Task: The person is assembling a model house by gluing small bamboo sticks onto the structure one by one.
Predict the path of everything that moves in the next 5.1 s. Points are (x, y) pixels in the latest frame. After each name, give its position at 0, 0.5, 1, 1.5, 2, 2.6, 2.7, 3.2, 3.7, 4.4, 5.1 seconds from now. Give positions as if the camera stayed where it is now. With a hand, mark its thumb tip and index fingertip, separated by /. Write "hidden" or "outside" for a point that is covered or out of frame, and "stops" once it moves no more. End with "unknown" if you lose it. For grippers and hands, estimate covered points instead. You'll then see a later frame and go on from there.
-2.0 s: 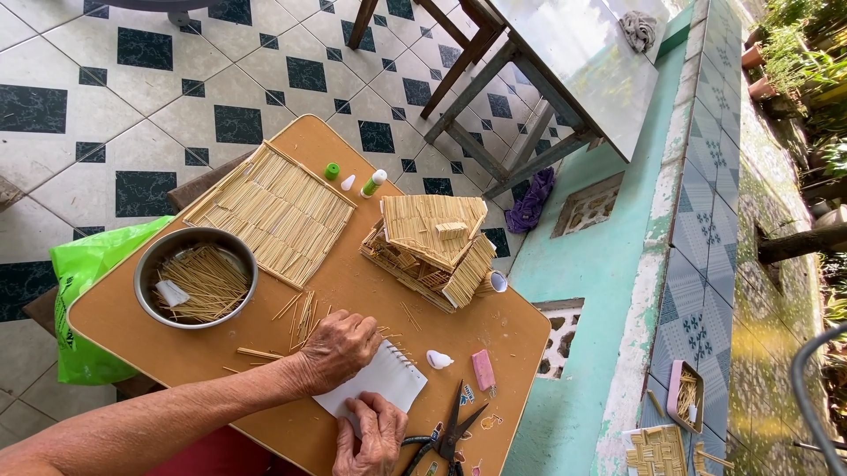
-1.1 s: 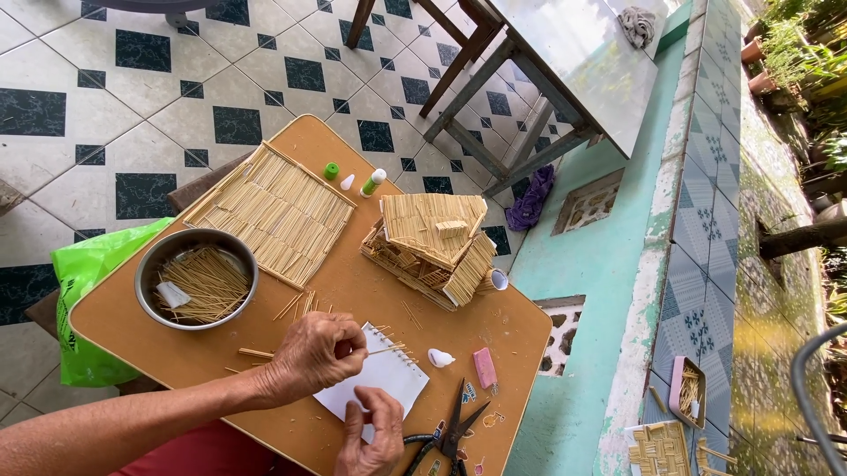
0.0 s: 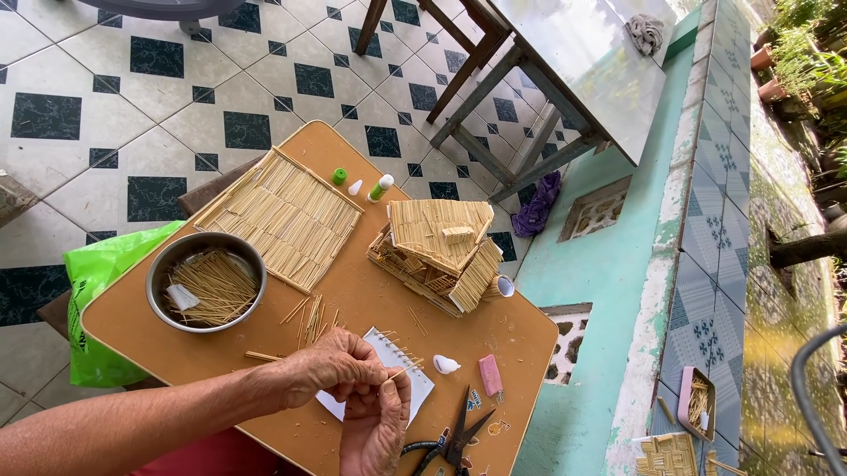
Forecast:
thin bamboo stick: (400, 372) (404, 376) (404, 344) stops
left hand: (393, 374)/(372, 382) (389, 373)/(378, 382) (383, 320)/(378, 325) (378, 314)/(379, 324) (378, 317)/(381, 325) (377, 321)/(379, 326) (378, 316)/(379, 323) (375, 319)/(377, 329) stops
right hand: (387, 383)/(389, 374) (386, 382)/(391, 368) (342, 414)/(343, 404) (346, 421)/(346, 413) stops

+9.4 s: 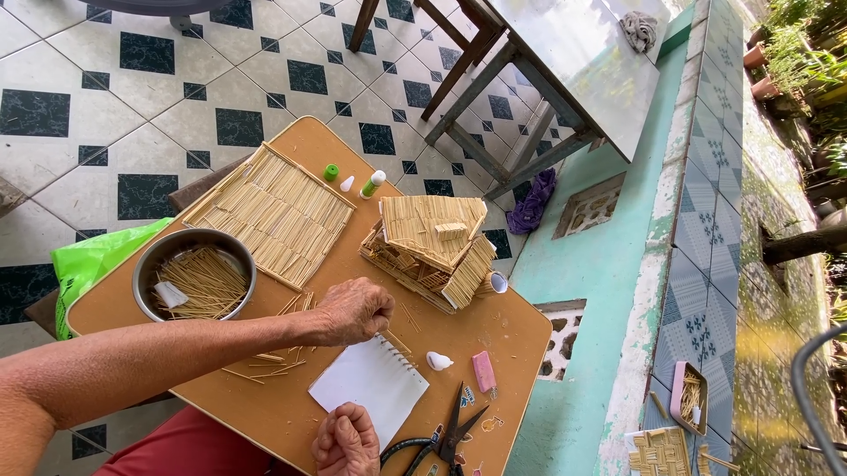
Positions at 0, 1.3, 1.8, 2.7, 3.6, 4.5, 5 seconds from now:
small white spiral notepad: (369, 387) (369, 387) (369, 387) (369, 387) (367, 393) (367, 384) (367, 368)
thin bamboo stick: (397, 340) (398, 342) (399, 344) (400, 344) (396, 350) (396, 339) (396, 323)
left hand: (373, 315)/(376, 329) (375, 318)/(378, 329) (377, 323)/(374, 326) (381, 319)/(378, 325) (377, 328)/(374, 332) (377, 319)/(369, 322) (377, 301)/(374, 307)
right hand: (339, 418)/(338, 412) (338, 418)/(338, 411) (340, 418)/(338, 411) (339, 416)/(337, 410) (311, 406)/(314, 380) (313, 392)/(316, 367) (316, 377)/(318, 350)

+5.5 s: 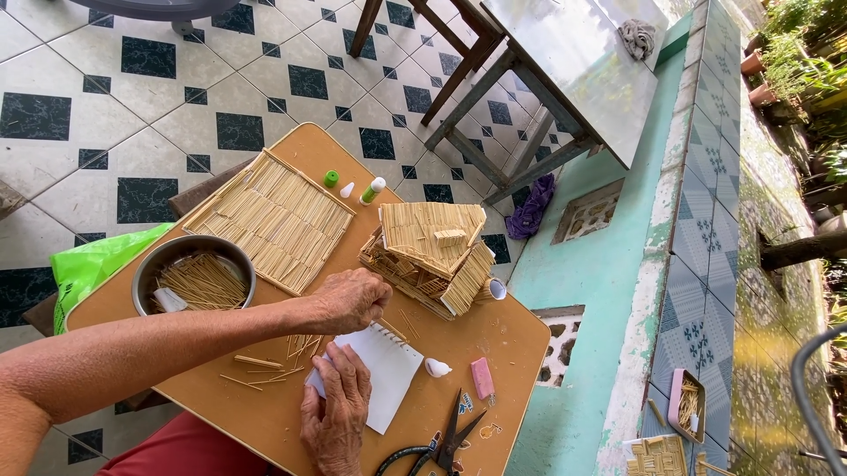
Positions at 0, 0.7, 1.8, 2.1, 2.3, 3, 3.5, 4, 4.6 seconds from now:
right hand: (314, 384)/(316, 358) (313, 385)/(316, 357) (313, 384)/(316, 358) (313, 384)/(317, 358) (313, 385)/(317, 359) (314, 385)/(316, 359) (314, 384)/(316, 359) (314, 383)/(317, 359) (333, 376)/(329, 362)

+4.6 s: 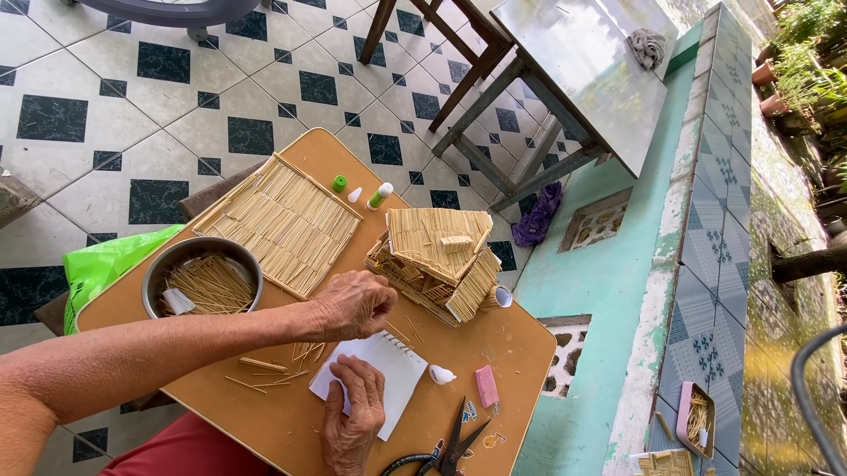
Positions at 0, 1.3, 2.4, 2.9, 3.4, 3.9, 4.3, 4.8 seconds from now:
thin bamboo stick: hidden (375, 312) (374, 317) (385, 344) (376, 349) (372, 354) (378, 354) (395, 329)
left hand: (375, 309)/(373, 316) (353, 331)/(360, 316) (329, 366)/(340, 353) (366, 366)/(371, 371) (374, 363)/(370, 369) (375, 367)/(373, 378) (375, 373)/(385, 370) (357, 379)/(371, 378)
right hand: (338, 380)/(333, 365) (386, 365)/(391, 355) (376, 337)/(370, 346) (385, 365)/(385, 372) (371, 369)/(378, 371) (377, 376)/(384, 373) (388, 371)/(392, 370) (410, 338)/(413, 340)

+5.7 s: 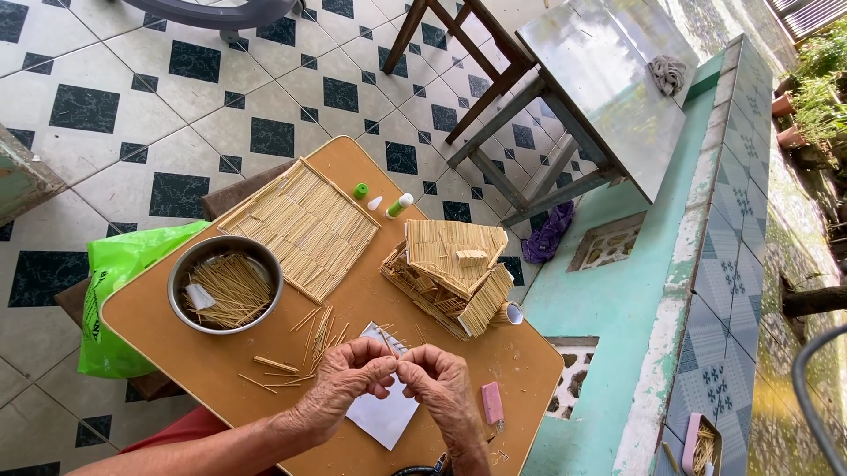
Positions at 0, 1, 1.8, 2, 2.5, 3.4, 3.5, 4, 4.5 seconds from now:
thin bamboo stick: (389, 344) (406, 336) (399, 334) (399, 333) (399, 333) (402, 335) (403, 336) hidden hidden
left hand: (397, 362)/(396, 363) (393, 372)/(399, 369) (357, 390)/(371, 392) stops
right hand: (397, 364)/(399, 371) (426, 354)/(424, 358) (418, 344)/(419, 352) (417, 343)/(417, 350) (416, 345)/(418, 351) (419, 345)/(419, 349) (421, 345)/(421, 349) (419, 325)/(403, 319) (419, 329)/(395, 317)

